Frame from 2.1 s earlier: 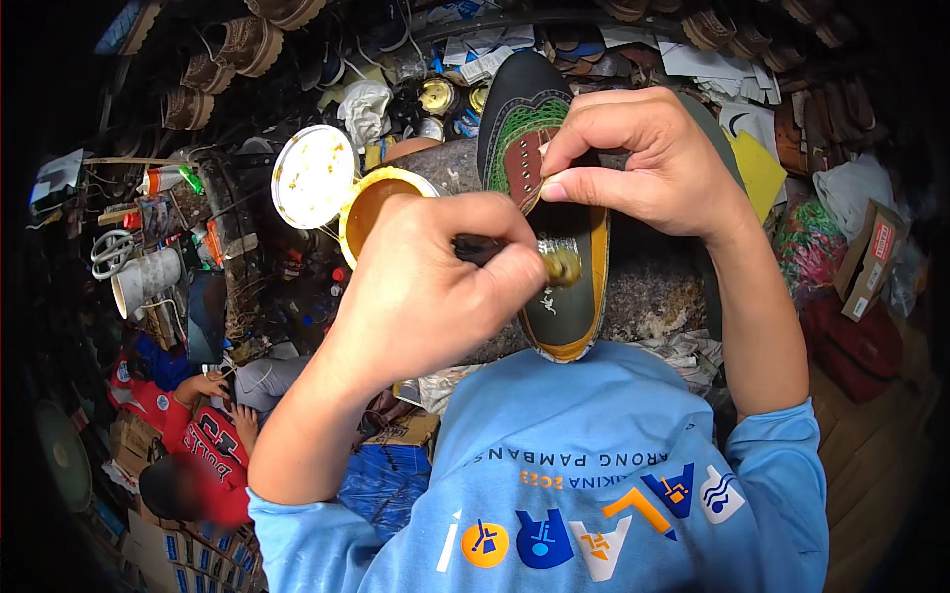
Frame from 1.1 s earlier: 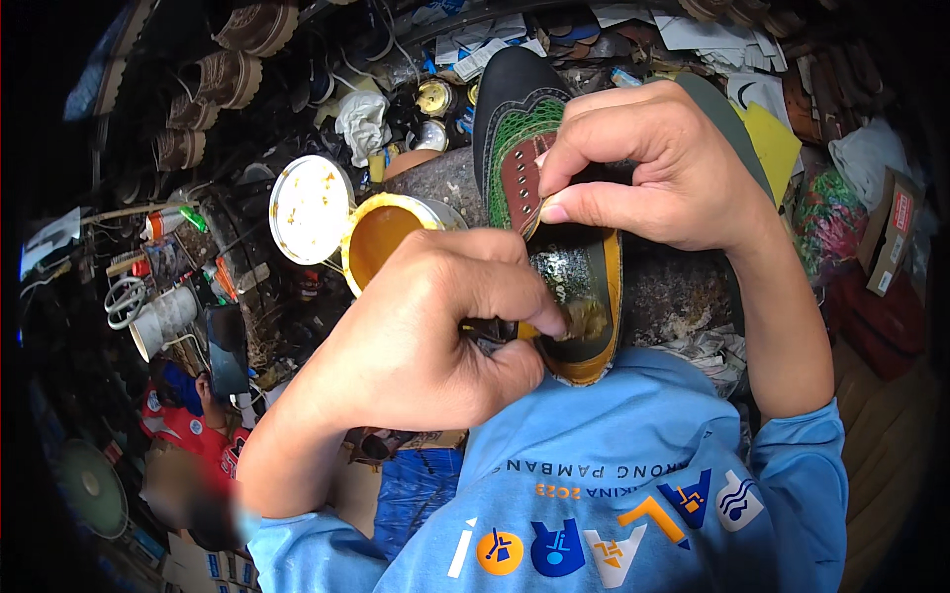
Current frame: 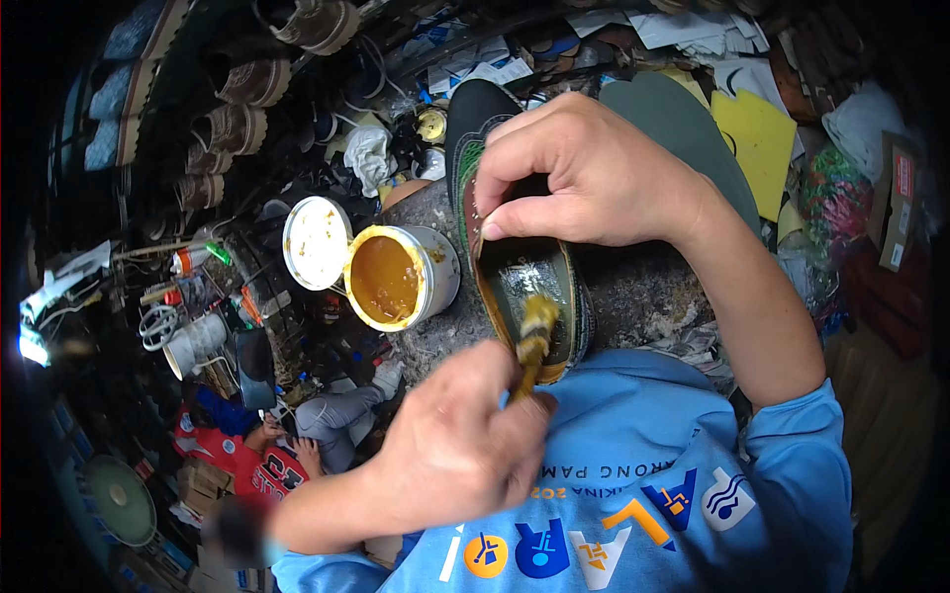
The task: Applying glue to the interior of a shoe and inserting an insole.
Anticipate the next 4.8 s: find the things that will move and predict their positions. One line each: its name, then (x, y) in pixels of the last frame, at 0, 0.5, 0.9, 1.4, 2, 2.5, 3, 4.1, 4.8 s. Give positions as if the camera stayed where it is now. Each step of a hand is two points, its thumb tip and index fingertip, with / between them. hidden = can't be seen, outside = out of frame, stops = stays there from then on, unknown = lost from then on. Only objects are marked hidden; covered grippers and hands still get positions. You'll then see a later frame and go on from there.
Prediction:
green and brown brogue shoe with dark insole: (509, 237) (507, 233) (511, 232) (516, 237) (517, 236) (501, 235) (498, 231) (515, 211) hidden
yellow-handled glue brush: (530, 353) (520, 298) (526, 331) (527, 336) (542, 361) (497, 283) hidden (361, 330) (304, 385)
left hand: (518, 434)/(536, 404) (505, 358)/(532, 334) (507, 399)/(523, 380) (529, 410)/(536, 390) (526, 409)/(542, 391) (501, 304)/(498, 313) (505, 353)/(515, 339) (297, 350)/(316, 348) (255, 433)/(264, 415)
right hand: (501, 226)/(494, 211) (507, 223)/(505, 203) (503, 227)/(501, 207) (497, 223)/(493, 206) (494, 224)/(489, 206) (505, 227)/(505, 205) (509, 225)/(510, 206) (546, 371)/(558, 313) unknown

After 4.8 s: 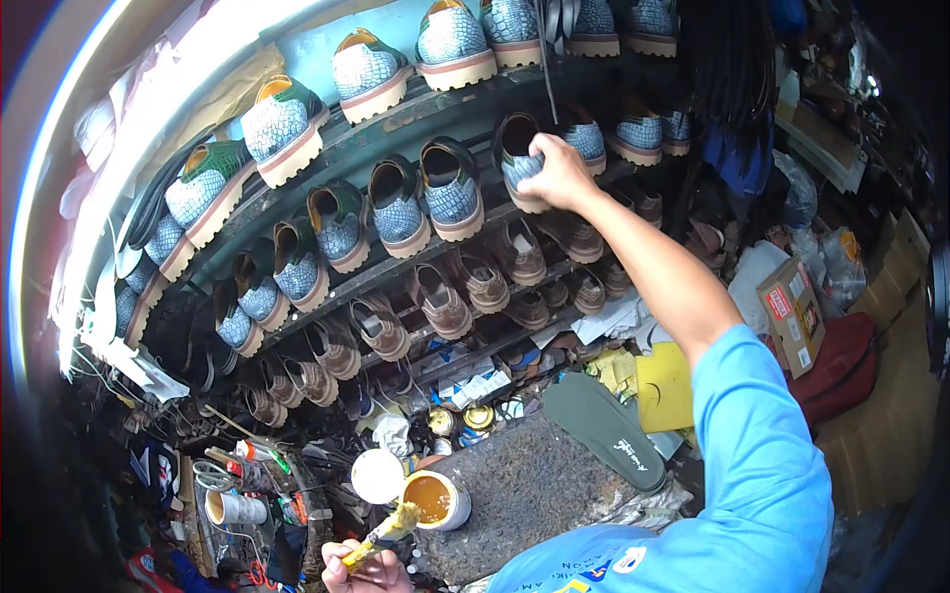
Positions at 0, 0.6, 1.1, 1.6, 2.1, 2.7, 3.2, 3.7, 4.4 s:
green and brown brogue shoe with yellow lining: (582, 138) (579, 164) (508, 445) (498, 472) (494, 470) (503, 468) stops
yellow-handled glue brush: (377, 538) (370, 523) (383, 512) (397, 506) (380, 543) (286, 524) (505, 481) (508, 490) (499, 484)
left hand: (329, 561)/(342, 551) (337, 556)/(336, 548) (367, 515)/(369, 518) (356, 506)/(371, 513) (332, 526)/(345, 534) (229, 560)/(236, 526) (518, 489)/(511, 487) (512, 494)/(510, 489) (499, 481)/(497, 484)
right hand: (522, 186)/(533, 154) (596, 184)/(589, 152) (560, 520)/(550, 505) (570, 519)/(544, 485) (568, 518)/(564, 504) (563, 526)/(549, 478) stops

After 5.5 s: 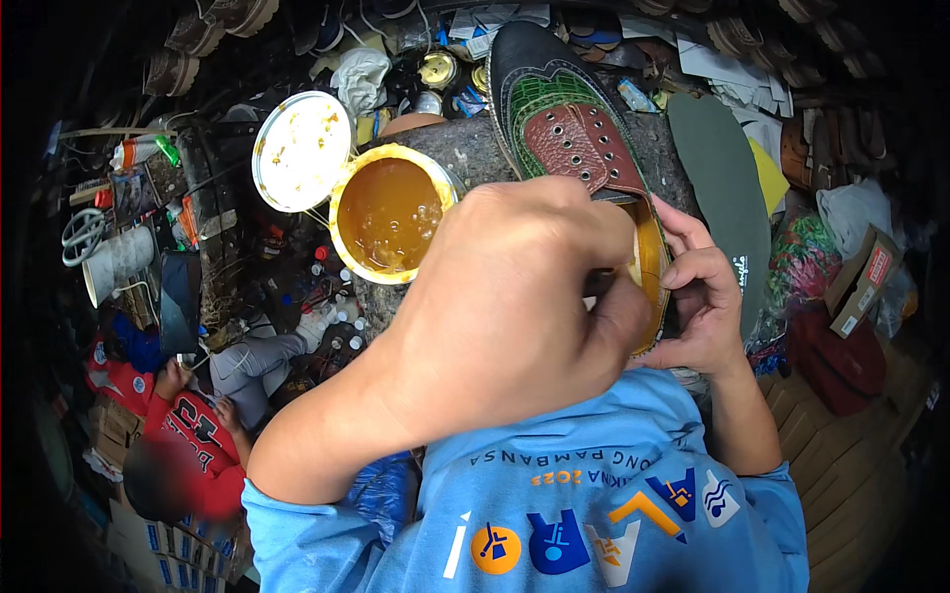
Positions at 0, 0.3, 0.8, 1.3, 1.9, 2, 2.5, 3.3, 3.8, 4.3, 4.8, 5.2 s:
green and brown brogue shoe with yellow lining: (579, 181) (576, 190) (569, 190) (581, 188) (582, 198) (580, 199) (582, 207) (581, 217) (604, 206) (613, 223) (634, 254) (626, 200)
yellow-handled glue brush: (592, 306) (594, 323) (583, 273) (570, 224) (594, 287) (597, 296) (588, 223) (579, 250) (580, 207) hidden hidden hidden
left hand: (597, 295)/(616, 280) (585, 326)/(619, 302) (581, 339)/(629, 324) (539, 314)/(569, 282) (570, 353)/(591, 333) (575, 359)/(594, 339) (566, 290)/(557, 291) (565, 323)/(564, 318) (570, 257)/(571, 250) (546, 192)/(537, 199) (638, 226)/(616, 225) (610, 279)/(594, 273)
right hand: (625, 367)/(665, 277) (620, 370)/(657, 287) (607, 364)/(639, 289) (584, 371)/(623, 281) (585, 151)/(584, 129) (586, 150)/(585, 128) (577, 150)/(577, 110) (532, 141)/(529, 133) (566, 150)/(553, 131) (565, 145)/(552, 129) (614, 128)/(608, 122) (624, 139)/(618, 132)

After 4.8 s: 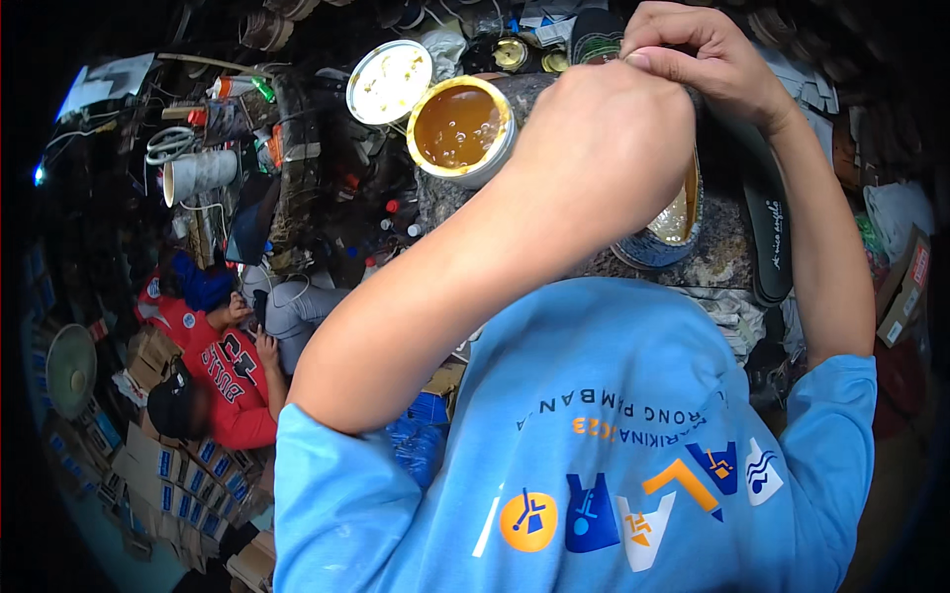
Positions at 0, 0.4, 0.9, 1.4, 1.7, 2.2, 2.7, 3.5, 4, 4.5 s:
green and brown brogue shoe with yellow lining: (661, 170) (656, 130) (638, 106) (626, 128) (632, 135) (633, 159) (616, 160) (619, 153) (628, 146) (612, 128)
yellow-handled glue brush: hidden hidden hidden hidden hidden (609, 139) (620, 154) (623, 195) (578, 182) (414, 145)
left hand: (653, 129)/(635, 129) (631, 166)/(619, 167) (633, 185)/(621, 185) (622, 139)/(612, 135) (616, 139)/(609, 131) (630, 143)/(624, 117) (622, 189)/(620, 184) (623, 241)/(626, 222) (484, 226)/(463, 206) (370, 186)/(381, 176)
right hand: (631, 62)/(627, 60) (644, 76)/(643, 76) (646, 80)/(641, 84) (614, 79)/(614, 83) (611, 82)/(607, 79) (609, 86)/(589, 77) (587, 89)/(584, 85) (596, 93)/(592, 92) (610, 98)/(603, 93) (738, 142)/(743, 114)

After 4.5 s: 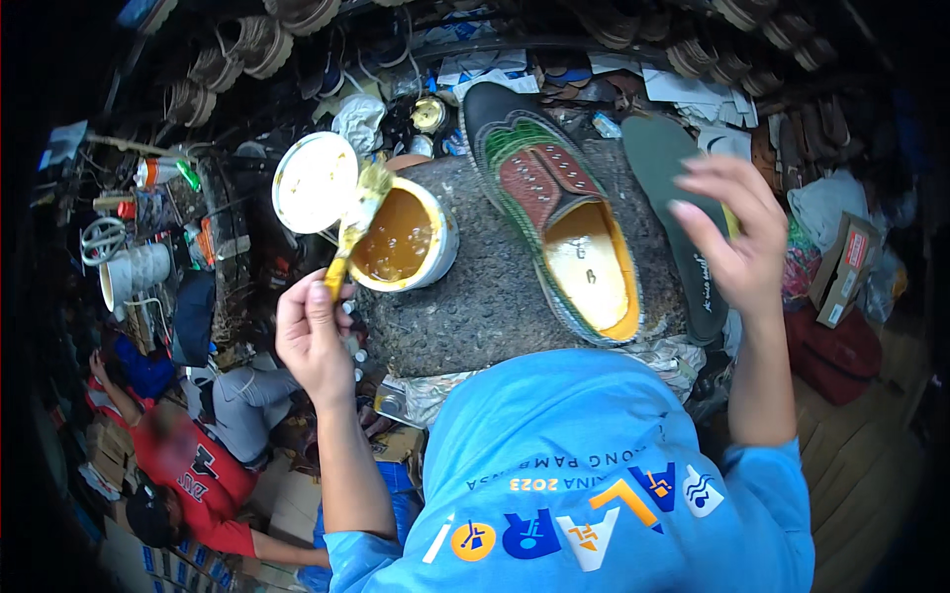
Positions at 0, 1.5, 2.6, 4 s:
green and brown brogue shoe with yellow lining: (552, 211) (552, 211) (621, 289) (631, 285)
yellow-handled glue brush: (350, 234) hidden (376, 198) (376, 198)
dark green insole with white lettering: (680, 215) (731, 256) (489, 142) (481, 157)
left hand: (312, 285)/(320, 270) (635, 310)/(751, 273) (545, 302)/(553, 281) (559, 299)/(553, 282)
right hand: (678, 213)/(683, 183) (759, 362)/(776, 367) (594, 364)/(637, 308) (622, 351)/(652, 319)

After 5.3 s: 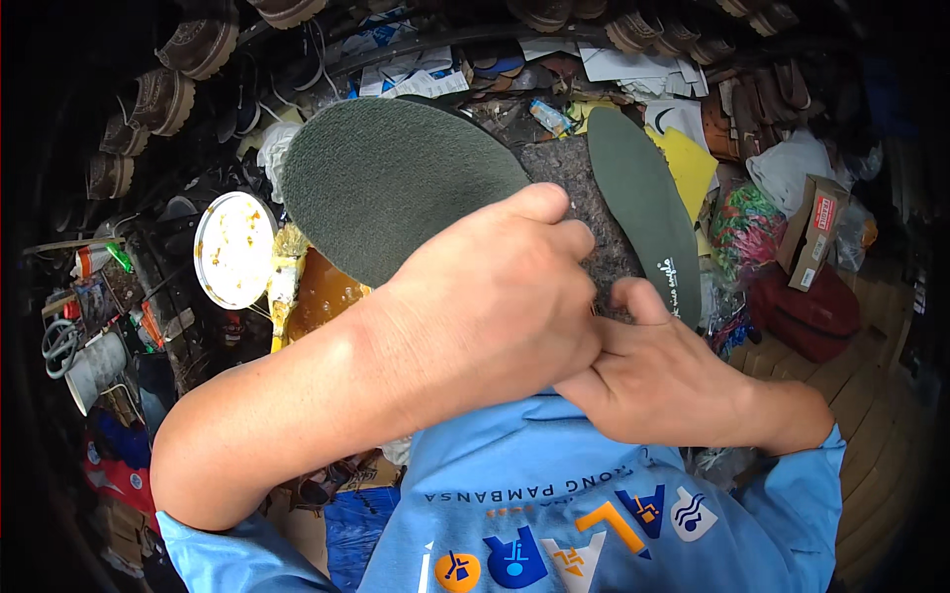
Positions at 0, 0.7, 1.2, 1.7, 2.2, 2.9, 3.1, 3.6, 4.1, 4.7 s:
green and brown brogue shoe with yellow lining: hidden (500, 197) (475, 214) (475, 215) (477, 215) (478, 206) (488, 207) (478, 204) (466, 195) (458, 188)
dark green insole with white lettering: (423, 200) (465, 237) (495, 298) (501, 276) (491, 269) hidden hidden hidden hidden hidden
left hand: (529, 344)/(515, 336) (351, 227)/(446, 122) (412, 435)/(508, 343) (469, 370)/(513, 314) (452, 324)/(482, 265) (603, 229)/(501, 276) (565, 268)/(483, 279) (476, 266)/(474, 242) (476, 220)/(469, 185) (467, 159)/(448, 116)
right hand: (577, 387)/(583, 381) (506, 375)/(513, 368) (487, 368)/(487, 353) (492, 369)/(491, 357) (490, 375)/(494, 363) (477, 358)/(464, 333) (495, 363)/(489, 343) (491, 362)/(490, 358) (492, 357)/(490, 348) (490, 357)/(493, 348)

